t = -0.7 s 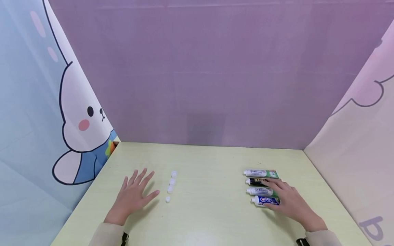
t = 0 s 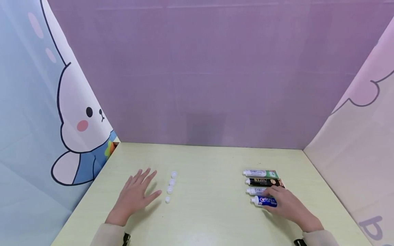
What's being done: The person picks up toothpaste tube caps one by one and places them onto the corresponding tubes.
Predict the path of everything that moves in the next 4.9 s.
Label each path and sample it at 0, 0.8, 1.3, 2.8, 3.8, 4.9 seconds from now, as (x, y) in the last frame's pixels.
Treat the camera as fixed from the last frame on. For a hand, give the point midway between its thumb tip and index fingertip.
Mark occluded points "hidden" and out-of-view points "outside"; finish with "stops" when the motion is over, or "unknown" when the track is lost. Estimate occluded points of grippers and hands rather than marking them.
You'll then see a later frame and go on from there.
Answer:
blue Crest toothpaste tube: (270, 202) (271, 202) (271, 201) (251, 194) (238, 192) (234, 191)
left hand: (157, 182) (158, 183) (158, 184) (162, 191) (168, 200) (171, 198)
right hand: (262, 203) (263, 204) (262, 201) (240, 192) (226, 192) (222, 192)

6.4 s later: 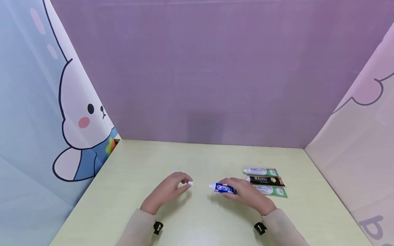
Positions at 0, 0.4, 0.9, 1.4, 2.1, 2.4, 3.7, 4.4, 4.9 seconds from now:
small white toothpaste cap: (190, 183) (197, 183) (203, 185) (203, 185) stops
left hand: (190, 185) (197, 184) (202, 186) (203, 187) (205, 184) (204, 179) (204, 185) stops

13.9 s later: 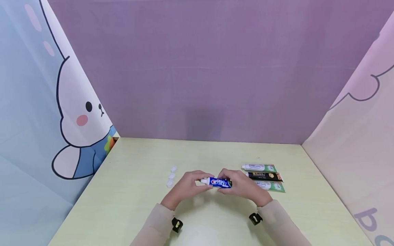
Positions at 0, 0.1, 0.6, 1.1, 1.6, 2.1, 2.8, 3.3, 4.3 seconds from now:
blue Crest toothpaste tube: (225, 183) (224, 183) (218, 181) (216, 185) (214, 190) (212, 192) (212, 193) stops
small white toothpaste cap: (204, 180) (203, 180) (195, 177) (193, 181) (191, 187) (190, 190) (190, 191) stops
left hand: (212, 183) (211, 182) (204, 179) (201, 183) (199, 189) (197, 192) (197, 193) (196, 194) (196, 197)
right hand: (217, 187) (218, 187) (225, 187) (226, 190) (224, 194) (221, 198) stops

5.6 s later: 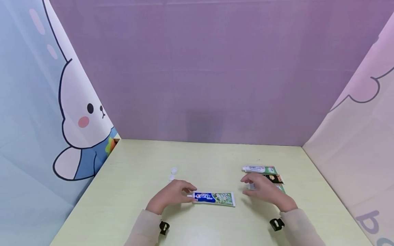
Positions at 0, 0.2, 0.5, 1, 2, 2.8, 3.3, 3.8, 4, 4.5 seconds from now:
white and green toothpaste tube: (253, 187) (253, 187) (253, 187) (263, 187) (262, 187) (260, 188) (255, 187) (250, 187) stops
left hand: (194, 196) (193, 196) (192, 195) (189, 194) (187, 191) (176, 184) (168, 184) stops
right hand: (242, 188) (246, 187) (250, 188) (253, 188) (253, 189) (250, 188) (245, 188) (241, 189) (239, 188) (237, 188)

